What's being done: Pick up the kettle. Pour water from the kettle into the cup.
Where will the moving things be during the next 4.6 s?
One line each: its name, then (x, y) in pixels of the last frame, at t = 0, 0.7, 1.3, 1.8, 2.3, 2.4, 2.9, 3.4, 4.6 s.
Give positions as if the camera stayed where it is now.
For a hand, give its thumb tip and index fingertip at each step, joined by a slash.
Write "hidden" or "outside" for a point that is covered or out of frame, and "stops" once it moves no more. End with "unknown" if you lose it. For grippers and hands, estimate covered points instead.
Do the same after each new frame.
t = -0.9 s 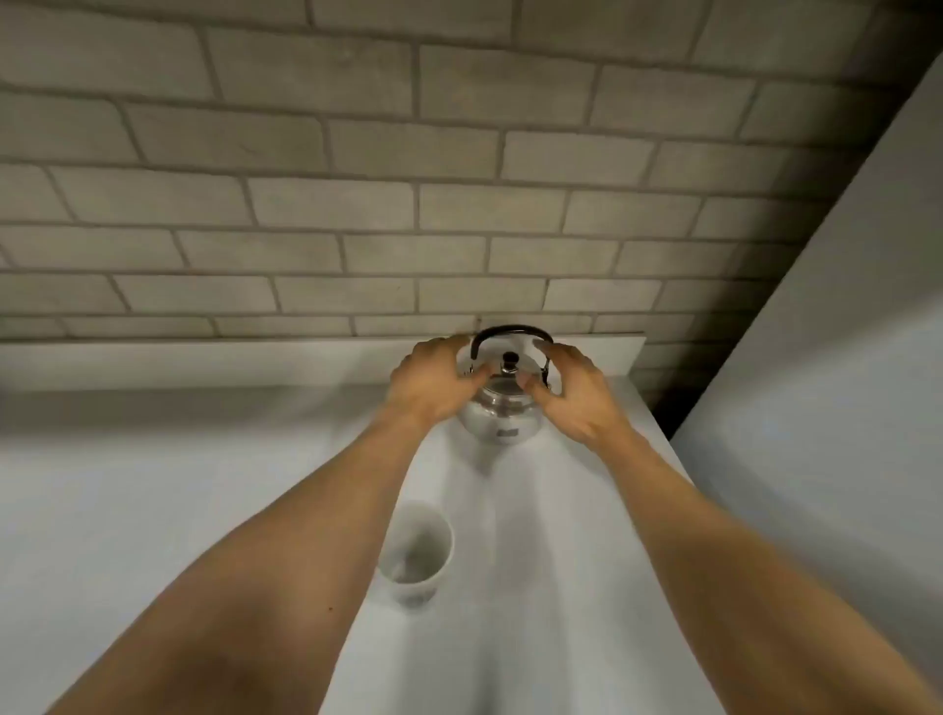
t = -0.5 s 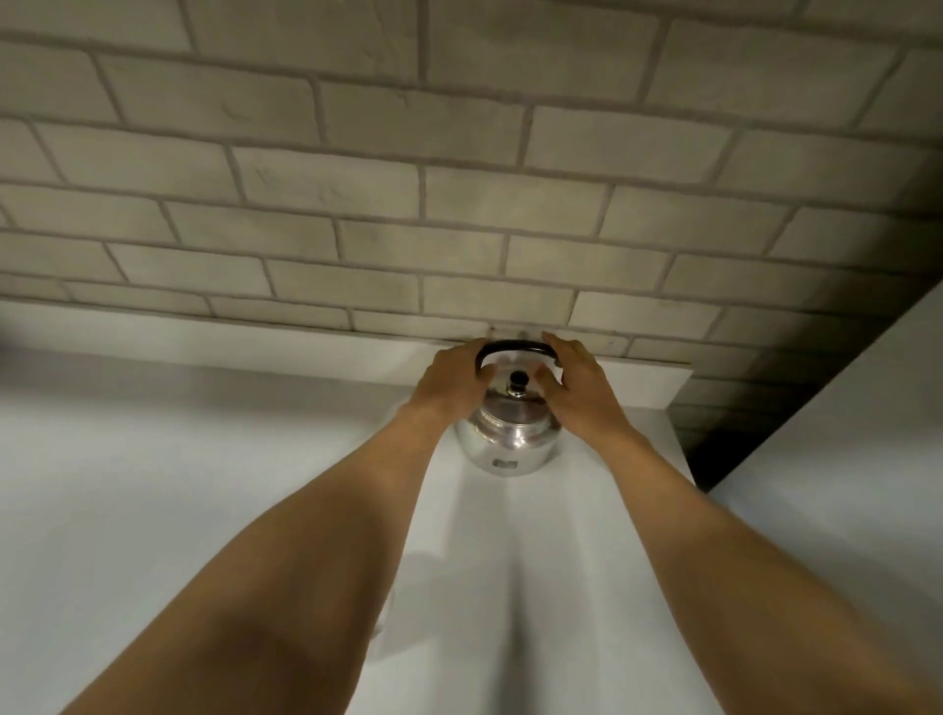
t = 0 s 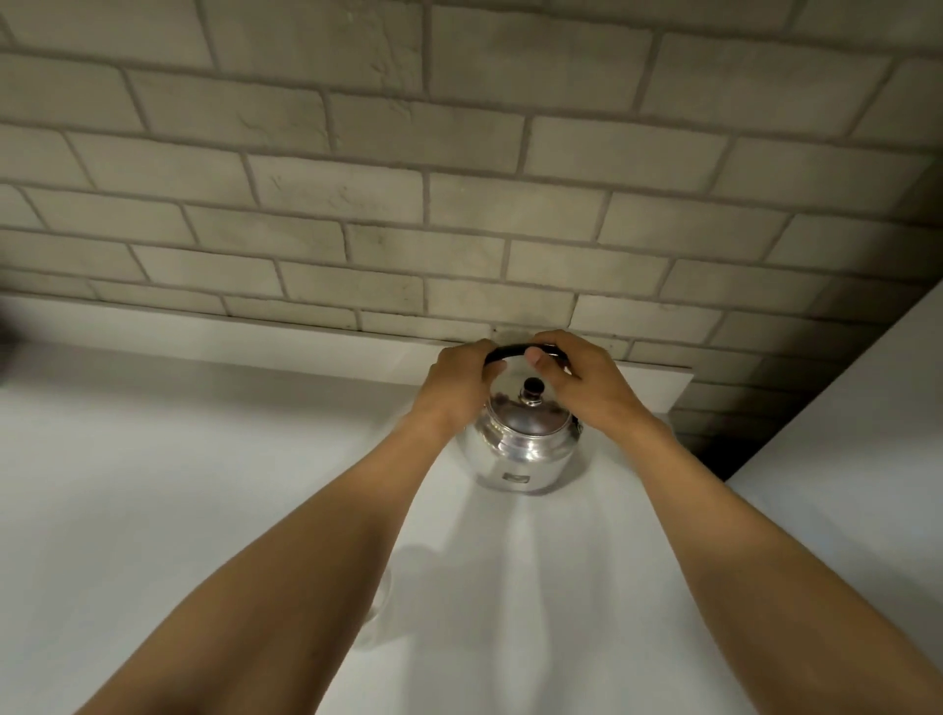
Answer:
silver kettle with black handle: (525, 429) (571, 550) (544, 653) (519, 656) (511, 647) (516, 645) (535, 633) (544, 624) (551, 610)
left hand: (498, 359)/(501, 357) (547, 637)/(529, 516) outside/(508, 600) outside/(470, 615) (472, 681)/(459, 598) (475, 677)/(462, 595) (486, 659)/(471, 580) (487, 652)/(474, 576) (489, 644)/(472, 570)
right hand: (533, 348)/(525, 346) (586, 425)/(572, 429) (518, 534)/(511, 544) (434, 540)/(438, 523) (362, 540)/(373, 522) (358, 540)/(369, 522) (354, 537)/(364, 522) (344, 527)/(355, 513) (334, 524)/(348, 510)

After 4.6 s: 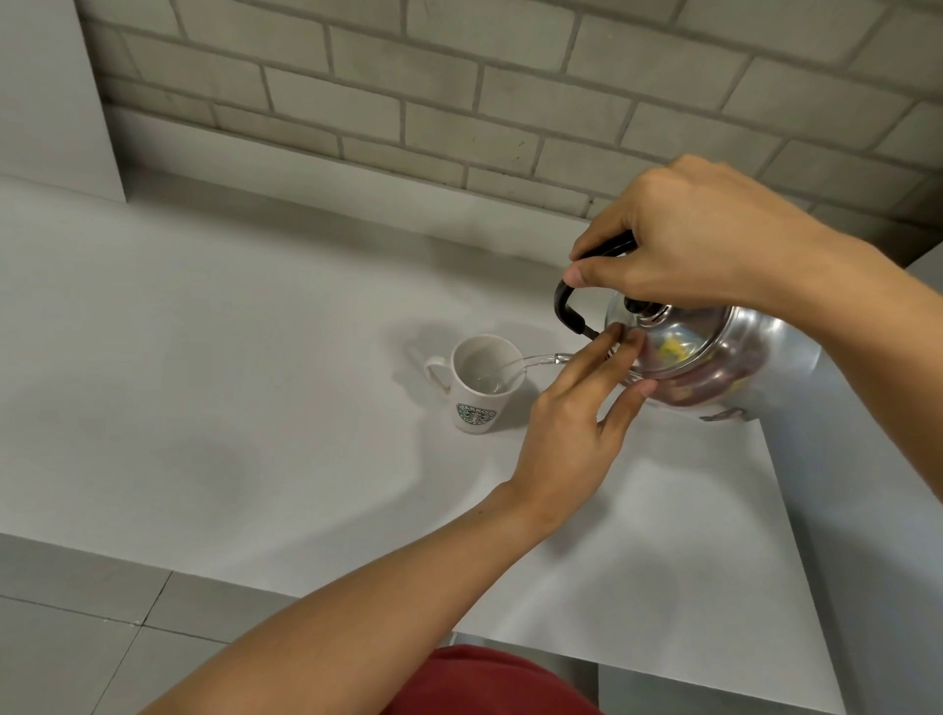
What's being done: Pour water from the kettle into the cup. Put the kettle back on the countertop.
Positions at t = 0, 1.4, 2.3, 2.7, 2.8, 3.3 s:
silver kettle with black handle: (706, 348) (693, 368) (667, 393) (652, 325) (642, 300) (601, 274)
left hand: (640, 382)/(631, 332) (626, 390)/(624, 343) (650, 313)/(658, 281) (623, 247)/(626, 246) (615, 226)/(618, 226) (579, 213)/(582, 213)
right hand: (563, 262)/(561, 262) (567, 266)/(570, 262) (717, 294)/(722, 281) (738, 273)/(730, 243) (729, 267)/(720, 242) (659, 249)/(658, 230)

